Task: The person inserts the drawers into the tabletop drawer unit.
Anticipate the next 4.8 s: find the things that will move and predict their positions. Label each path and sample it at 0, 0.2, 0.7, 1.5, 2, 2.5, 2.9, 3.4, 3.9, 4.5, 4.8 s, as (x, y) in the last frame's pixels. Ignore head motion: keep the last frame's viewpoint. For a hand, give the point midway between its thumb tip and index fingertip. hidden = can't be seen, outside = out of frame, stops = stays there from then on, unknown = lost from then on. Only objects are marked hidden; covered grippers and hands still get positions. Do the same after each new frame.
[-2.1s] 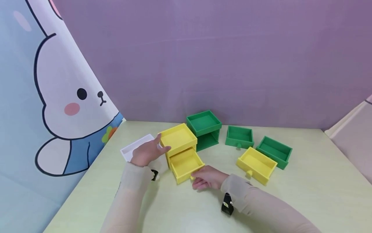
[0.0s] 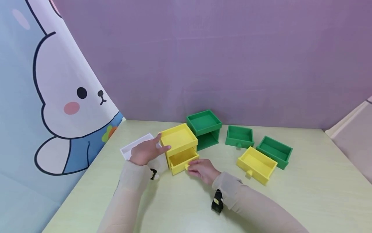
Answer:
right hand: (187, 167) (187, 166) (184, 164) (187, 161) (202, 163) (221, 170) (236, 177) (247, 176) (247, 173) stops

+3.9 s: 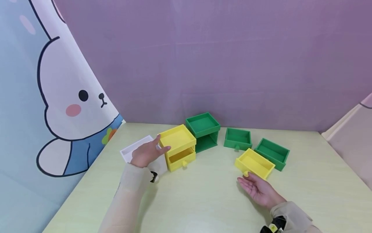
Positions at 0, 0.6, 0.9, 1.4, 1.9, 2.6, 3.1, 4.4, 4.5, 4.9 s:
yellow drawer: (255, 165) (254, 165) (250, 165) (238, 163) (220, 167) (202, 164) (193, 164) (189, 164) stops
right hand: (245, 174) (247, 175) (247, 175) (238, 174) (223, 180) (207, 176) (199, 178) (193, 177) stops

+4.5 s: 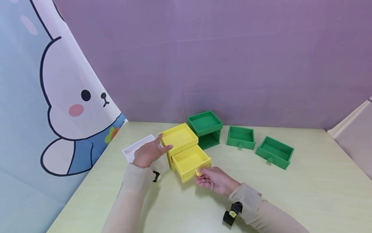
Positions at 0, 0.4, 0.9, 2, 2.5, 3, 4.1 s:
yellow drawer: (191, 162) (191, 161) (190, 160) (188, 158) (188, 159) (188, 158) (187, 156)
right hand: (196, 175) (195, 173) (194, 171) (192, 167) (193, 167) (193, 165) (191, 162)

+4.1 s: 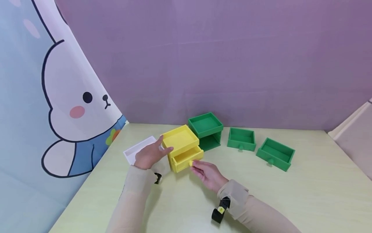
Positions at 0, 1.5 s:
right hand: (191, 163) (187, 157)

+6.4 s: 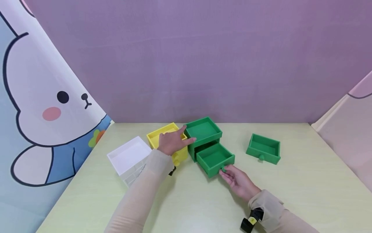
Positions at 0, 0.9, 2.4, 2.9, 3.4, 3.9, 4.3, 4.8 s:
green drawer: (215, 159) (213, 158) (210, 156) (209, 155) (208, 153) (207, 152) stops
right hand: (223, 168) (218, 168) (217, 166) (215, 164) (214, 160) (212, 158) (211, 156) (210, 155)

